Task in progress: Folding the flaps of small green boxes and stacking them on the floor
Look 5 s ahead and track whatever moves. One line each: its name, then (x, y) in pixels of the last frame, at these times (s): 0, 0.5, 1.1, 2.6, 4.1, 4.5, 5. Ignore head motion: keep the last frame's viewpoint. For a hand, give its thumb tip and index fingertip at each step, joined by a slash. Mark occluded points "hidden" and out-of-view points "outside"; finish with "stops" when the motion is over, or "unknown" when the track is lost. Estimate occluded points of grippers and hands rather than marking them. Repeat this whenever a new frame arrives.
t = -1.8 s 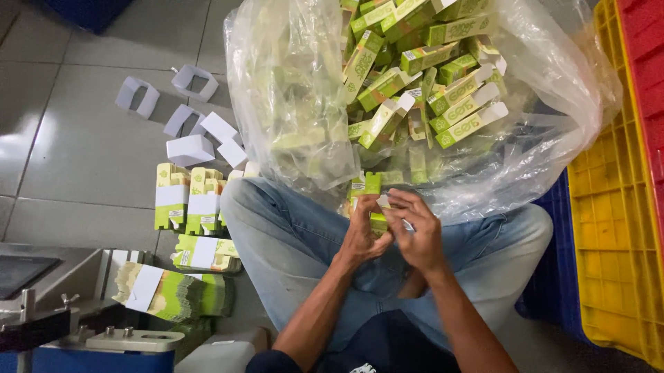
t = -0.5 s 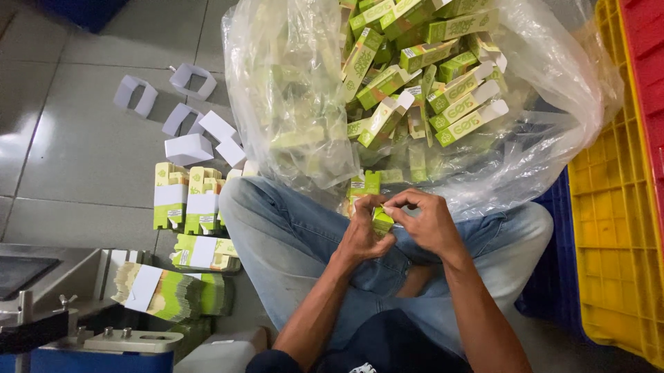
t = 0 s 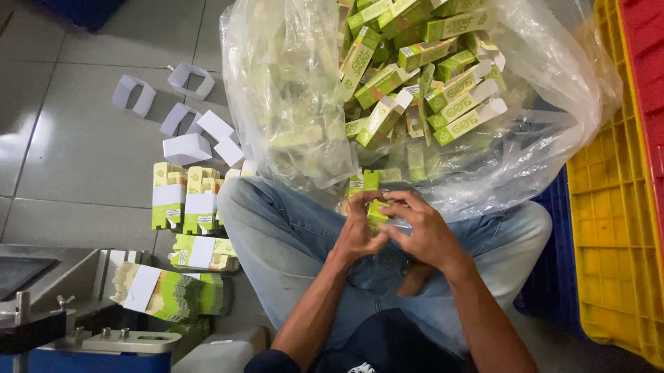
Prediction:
small green box: (379, 213) (400, 27) (383, 52) stops
small green box: hidden (363, 196) (366, 200) (378, 202) (392, 212) (399, 206) (489, 48)
left hand: (383, 225)/(370, 201) (362, 201)/(348, 192) (361, 201)/(349, 194) (387, 213)/(368, 187) (396, 225)/(387, 195) (410, 221)/(391, 188) (363, 206)/(342, 191)
right hand: (385, 227)/(381, 216) (433, 135)/(447, 126) (377, 201)/(389, 186) (389, 201)/(391, 192) (399, 211)/(395, 210) (401, 221)/(397, 202) (464, 125)/(489, 118)

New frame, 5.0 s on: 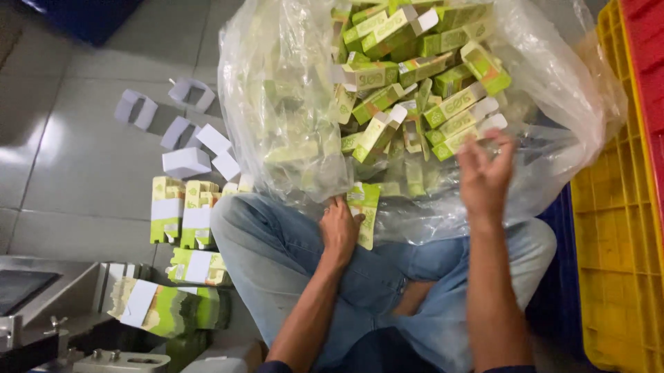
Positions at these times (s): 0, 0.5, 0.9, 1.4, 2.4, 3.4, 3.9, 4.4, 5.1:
small green box: (486, 66) (477, 56) stops
small green box: (363, 212) (364, 209) (381, 199) (400, 185) (420, 191) (401, 193) (492, 34) (401, 172) (401, 172)
small green box: hidden hidden hidden hidden hidden hidden (361, 208) (377, 198) (393, 199)
left hand: (363, 220)/(342, 205) (357, 217)/(341, 208) (374, 219)/(367, 217) (406, 214)/(391, 188) (411, 230)/(397, 212) (416, 238)/(391, 203) (359, 209)/(337, 195) (390, 227)/(379, 188) (403, 219)/(382, 198)
right hand: (462, 143)/(488, 136) (380, 206)/(386, 196) (388, 205)/(391, 194) (400, 207)/(402, 190) (409, 228)/(417, 207) (407, 228)/(400, 203) (421, 184)/(438, 163) (388, 198)/(389, 189) (400, 202)/(404, 196)

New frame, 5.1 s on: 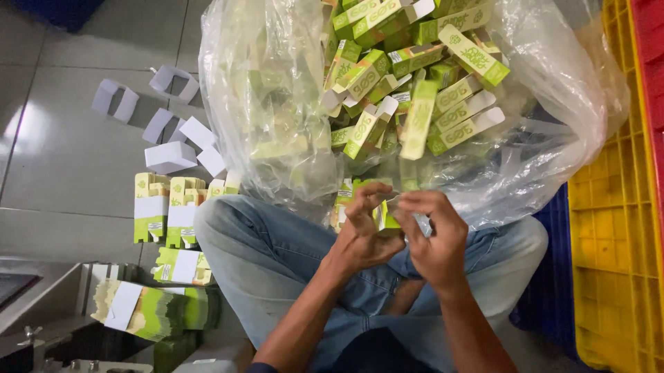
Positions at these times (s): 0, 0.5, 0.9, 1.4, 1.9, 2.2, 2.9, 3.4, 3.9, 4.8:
small green box: (386, 214) (395, 226) (395, 226) (398, 215) (428, 31) (430, 82) stops
small green box: hidden hidden hidden hidden (353, 216) (365, 213) (376, 210) (381, 219) (391, 225) (385, 227)
left hand: (397, 225)/(375, 205) (404, 240)/(390, 222) (399, 238)/(385, 217) (405, 245)/(377, 191) (350, 222)/(331, 210) (358, 219)/(346, 216) (382, 222)/(375, 196) (400, 228)/(378, 216) (391, 235)/(385, 218) (396, 242)/(380, 214)
right hand: (393, 210)/(398, 203) (402, 229)/(417, 214) (398, 222)/(397, 215) (412, 223)/(424, 201) (409, 184)/(413, 168) (375, 208)/(380, 182) (379, 220)/(386, 192) (387, 222)/(386, 217) (393, 216)/(395, 206) (397, 236)/(386, 228)

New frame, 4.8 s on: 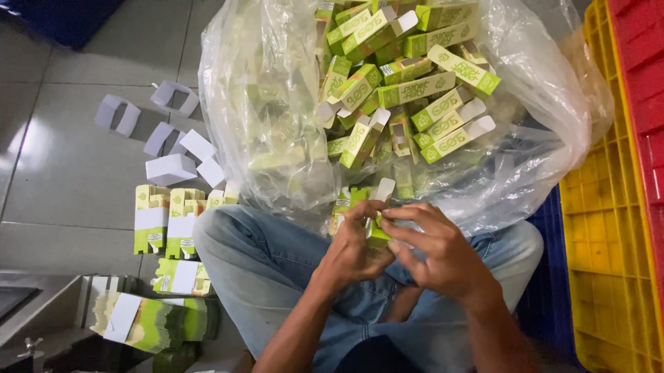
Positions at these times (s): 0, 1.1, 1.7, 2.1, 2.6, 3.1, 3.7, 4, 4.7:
small green box: (378, 230) hidden (324, 26) stops
small green box: hidden (353, 216) (352, 216) (364, 214) (371, 216) (374, 223) (380, 229) (378, 232) (380, 66)
left hand: (390, 244)/(373, 217) (353, 225)/(330, 210) (347, 222)/(333, 208) (367, 230)/(355, 207) (381, 228)/(366, 203) (390, 232)/(372, 217) (385, 236)/(374, 220) (387, 238)/(372, 217) (355, 229)/(331, 215)
right hand: (390, 239)/(379, 230) (375, 183)/(380, 160) (383, 210)/(384, 191) (385, 206)/(381, 196) (377, 219)/(382, 200) (382, 227)/(379, 223) (384, 218)/(381, 214) (385, 226)/(377, 222) (415, 155)/(432, 127)

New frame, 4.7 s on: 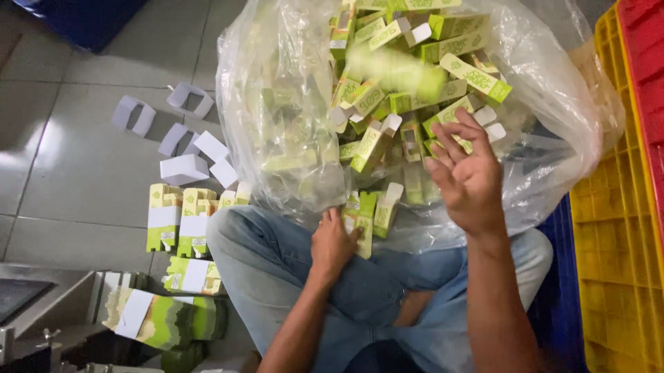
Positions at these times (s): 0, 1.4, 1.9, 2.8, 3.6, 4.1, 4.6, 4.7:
small green box: (394, 70) (361, 26) stops
small green box: (360, 222) (387, 218) (392, 228) (393, 227) (413, 9) (413, 16) stops
small green box: hidden hidden hidden hidden (360, 218) (372, 218) (386, 221) (388, 222)
left hand: (362, 231)/(339, 216) (402, 227)/(380, 208) (405, 236)/(389, 223) (403, 240)/(387, 221) (358, 225)/(338, 210) (367, 223)/(361, 218) (396, 225)/(390, 204) (398, 228)/(390, 207)
right hand: (426, 157)/(444, 130) (388, 221)/(401, 205) (396, 234)/(392, 230) (403, 237)/(393, 234) (410, 192)/(428, 153) (386, 208)/(381, 200) (391, 219)/(396, 199) (393, 219)/(400, 203)

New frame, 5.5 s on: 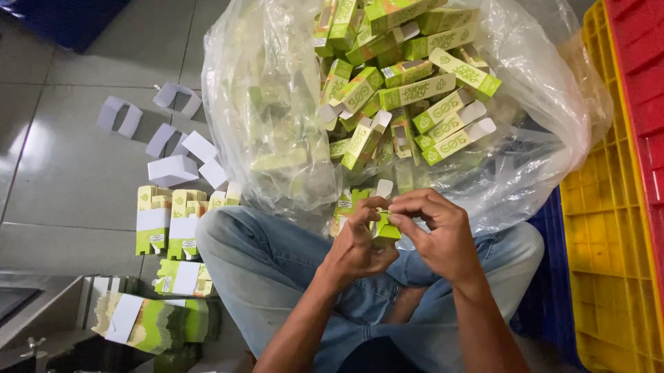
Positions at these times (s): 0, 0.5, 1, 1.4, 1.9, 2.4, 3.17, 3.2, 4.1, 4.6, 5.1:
small green box: (385, 228) (383, 230) (385, 224) (412, 186) (490, 50) stops
small green box: hidden hidden hidden hidden (353, 215) (367, 217) (373, 223) (375, 225) (382, 224) (382, 228) (378, 223)
left hand: (390, 237)/(376, 221) (389, 239)/(377, 221) (395, 238)/(375, 221) (362, 215)/(332, 186) (350, 222)/(332, 209) (365, 225)/(357, 210) (383, 227)/(380, 207) (383, 226)/(381, 208) (388, 229)/(374, 219) (394, 232)/(378, 218) (389, 235)/(368, 217)
right hand: (389, 217)/(389, 209) (393, 224)/(386, 223) (387, 244)/(380, 217) (431, 201)/(449, 182) (406, 206)/(416, 185) (382, 211)/(382, 199) (377, 224)/(388, 204) (377, 223)/(388, 205) (387, 230)/(392, 204) (387, 224)/(386, 219) (381, 244)/(372, 219)

